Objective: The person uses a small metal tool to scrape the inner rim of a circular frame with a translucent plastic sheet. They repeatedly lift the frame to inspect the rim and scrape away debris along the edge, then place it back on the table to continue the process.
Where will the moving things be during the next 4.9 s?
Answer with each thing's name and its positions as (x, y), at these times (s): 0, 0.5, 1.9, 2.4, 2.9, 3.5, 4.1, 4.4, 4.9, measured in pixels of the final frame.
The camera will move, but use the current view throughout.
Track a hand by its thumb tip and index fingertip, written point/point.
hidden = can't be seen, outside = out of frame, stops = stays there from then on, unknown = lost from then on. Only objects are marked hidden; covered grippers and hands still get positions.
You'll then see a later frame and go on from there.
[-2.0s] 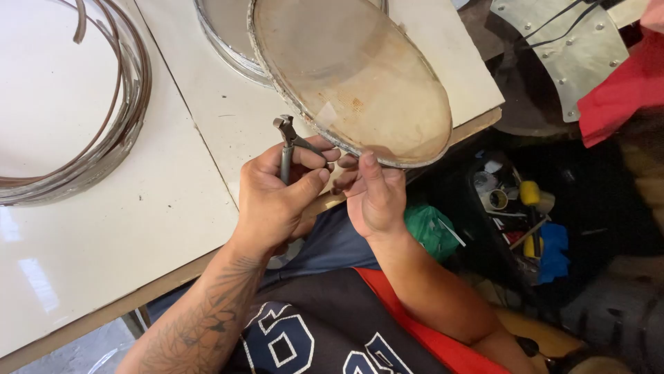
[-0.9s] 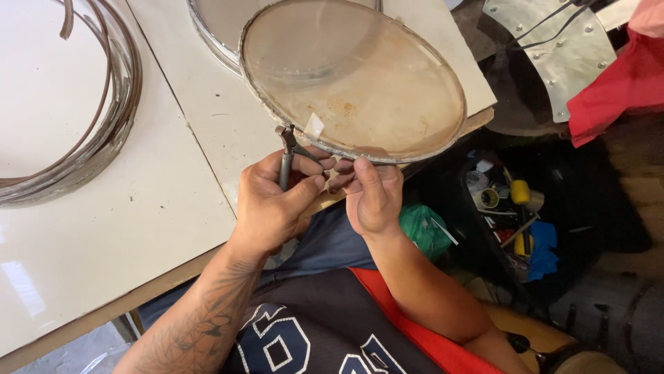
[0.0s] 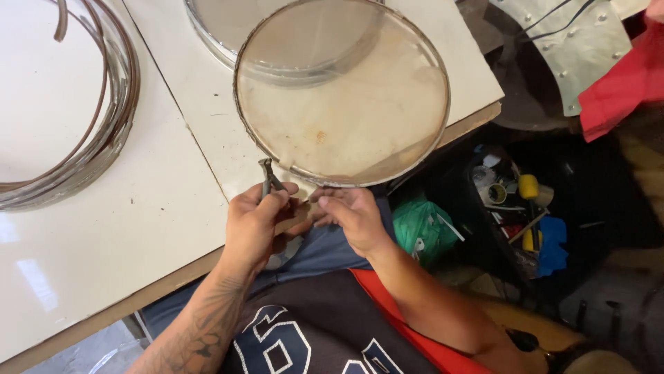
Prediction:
stained translucent drumhead with metal rim: (340, 91) (340, 95) (331, 92) (343, 79) (387, 34) (410, 28) (407, 23) (409, 23) (397, 29)
small metal end-cutting pliers: (271, 181) (278, 178) (254, 168) (252, 159) (290, 189) (300, 173) (294, 170) stops
left hand: (285, 196)/(294, 192) (265, 188)/(294, 191) (256, 172)/(270, 174) (250, 164)/(267, 172) (295, 199)/(298, 214) (307, 199)/(313, 186) (298, 190)/(309, 188) (293, 187)/(294, 195) (288, 188)/(286, 200)
right hand: (319, 200)/(317, 195) (319, 210)/(319, 203) (425, 109)/(437, 105) (444, 83)/(443, 88) (516, 68)/(496, 91) (557, 78)/(524, 100) (532, 101)/(511, 105) (523, 120)/(504, 117) (517, 113)/(499, 110)

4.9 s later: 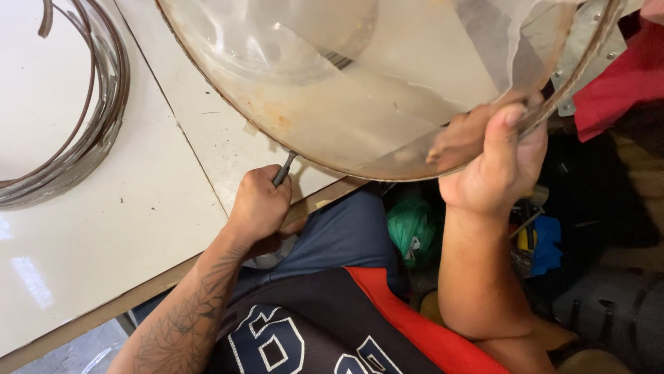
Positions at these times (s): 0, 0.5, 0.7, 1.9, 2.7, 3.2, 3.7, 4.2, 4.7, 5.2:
stained translucent drumhead with metal rim: (386, 23) (391, 26) (404, 20) (406, 19) (382, 21) (382, 20) (386, 20) (393, 18) (397, 16) (384, 21)
small metal end-cutting pliers: (283, 170) (285, 166) (283, 169) (289, 166) (268, 160) (271, 164) (272, 164) (271, 157) (271, 153) (275, 158)
left hand: (282, 186)/(279, 197) (281, 189)/(305, 185) (285, 189)/(300, 182) (286, 182)/(280, 196) (265, 179)/(255, 190) (268, 189)/(282, 178) (267, 191)/(284, 177) (266, 181)/(282, 172) (263, 171)/(256, 181) (265, 176)/(258, 183)
right hand: (509, 110)/(491, 107) (526, 82)/(516, 78) (539, 83)/(534, 69) (538, 104)/(556, 66) (491, 74)/(487, 72) (495, 76)/(492, 81) (496, 75)/(493, 84) (488, 91)/(478, 99) (474, 110)/(452, 119) (483, 85)/(475, 89)

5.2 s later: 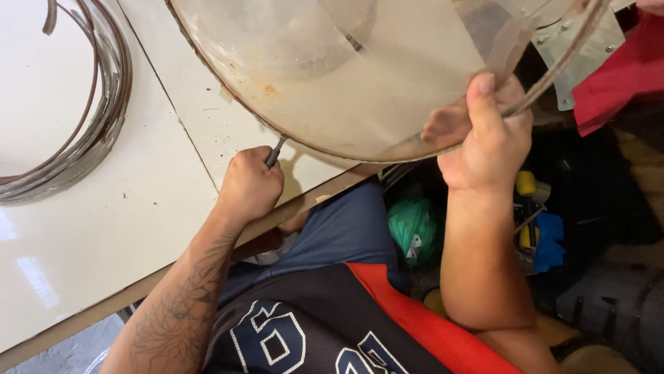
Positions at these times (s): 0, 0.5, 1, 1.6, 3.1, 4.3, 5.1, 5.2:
stained translucent drumhead with metal rim: (382, 16) (355, 26) (349, 23) (384, 19) (394, 20) stops
left hand: (266, 172)/(259, 179) (266, 177)/(259, 185) (261, 172)/(251, 181) (271, 183)/(287, 176) (272, 170)/(265, 180) (278, 179)/(293, 167) (286, 168)/(290, 175) (284, 166)/(286, 178)
right hand: (479, 77)/(472, 83) (454, 51)/(445, 64) (488, 64)/(461, 67) (534, 53)/(483, 99) (549, 104)/(484, 144) (573, 64)/(509, 111) (559, 113)/(490, 143) (559, 119)/(490, 147)

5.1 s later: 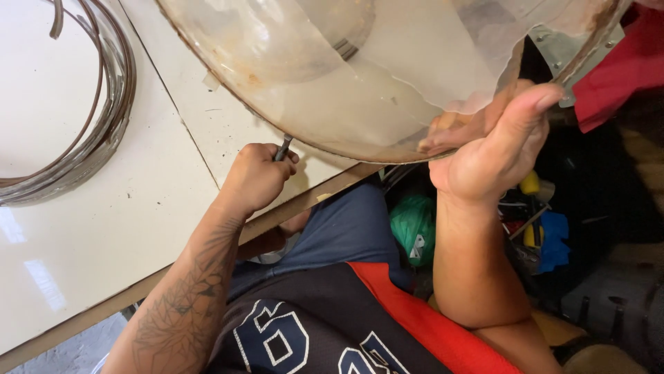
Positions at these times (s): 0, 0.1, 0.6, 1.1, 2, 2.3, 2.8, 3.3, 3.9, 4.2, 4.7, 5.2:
stained translucent drumhead with metal rim: (390, 12) (388, 11) (393, 11) (365, 15) (336, 22) (350, 21) (341, 29) (330, 39) (311, 41) stops
small metal end-cutting pliers: (282, 151) (280, 151) (277, 149) (278, 153) (268, 147) (239, 142) (249, 140) (238, 114) (226, 127) (228, 129) (237, 129) (238, 129)
left hand: (287, 166)/(291, 173) (286, 164)/(287, 176) (273, 168)/(262, 175) (276, 169)/(265, 179) (271, 161)/(261, 175) (242, 162)/(256, 159) (263, 152)/(247, 168) (241, 135)/(249, 139) (232, 146)/(226, 143) (235, 146)/(232, 138) (240, 144)/(237, 141) (242, 146)/(237, 141)
right hand: (554, 103)/(487, 136) (553, 109)/(487, 139) (549, 101)/(490, 139) (534, 37)/(464, 67) (465, 34)/(426, 50) (461, 42)/(432, 74) (424, 49)/(414, 76) (410, 52)/(403, 70) (324, 107)/(336, 88) (309, 118)/(320, 103) (309, 111)/(319, 106) (304, 116)/(319, 106)

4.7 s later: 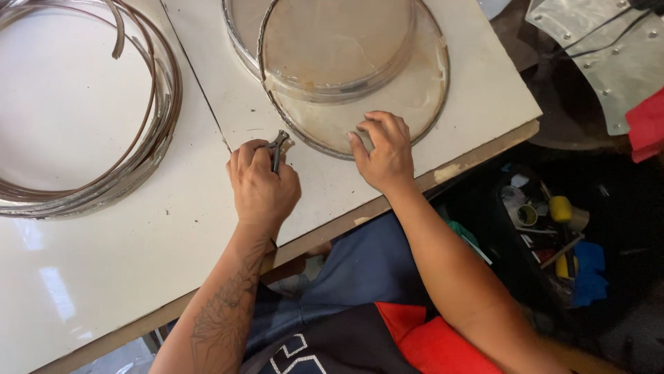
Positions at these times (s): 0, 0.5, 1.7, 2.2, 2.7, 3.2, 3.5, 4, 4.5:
stained translucent drumhead with metal rim: (353, 68) (353, 68) (353, 68) (353, 68) (353, 68) (345, 70) (346, 73) (355, 87) (402, 55)
small metal end-cutting pliers: (277, 151) (277, 150) (276, 150) (276, 151) (256, 145) (285, 128) (284, 135) (286, 163) (303, 233)
left hand: (278, 166)/(276, 162) (281, 167)/(275, 162) (276, 169)/(272, 161) (276, 167)/(272, 160) (265, 159)/(259, 157) (293, 145)/(291, 136) (295, 151)/(297, 154) (303, 175)/(302, 178) (325, 246)/(316, 258)
right hand: (350, 134)/(359, 130) (345, 139)/(359, 129) (344, 148)/(365, 137) (344, 147)/(365, 138) (372, 127)/(385, 124) (431, 84)/(440, 91) (450, 78)/(439, 81) (456, 110)/(440, 113) (581, 94)/(552, 73)

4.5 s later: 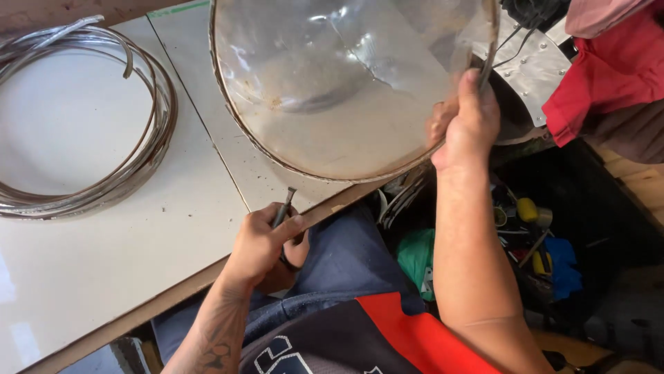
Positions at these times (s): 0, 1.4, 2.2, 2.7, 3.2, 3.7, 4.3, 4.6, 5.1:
stained translucent drumhead with metal rim: (353, 62) (366, 60) (349, 56) (333, 69) (357, 54) (368, 53) (361, 57) (356, 60) (345, 60)
small metal end-cutting pliers: (283, 209) (288, 204) (284, 207) (281, 208) (283, 203) (270, 200) stops
left hand: (303, 218)/(296, 231) (288, 226)/(302, 215) (283, 219)/(290, 226) (283, 223)/(286, 229) (286, 220)/(294, 214) (275, 220)/(282, 213) (270, 221)/(284, 210) (271, 217)/(271, 225) (267, 218)/(269, 225)
right hand: (472, 69)/(457, 63) (493, 110)/(480, 113) (489, 108)/(476, 125) (449, 95)/(438, 118) (493, 99)/(470, 108) (511, 104)/(483, 92) (508, 107)/(475, 111) (504, 114)/(473, 124) (490, 126)/(466, 146)

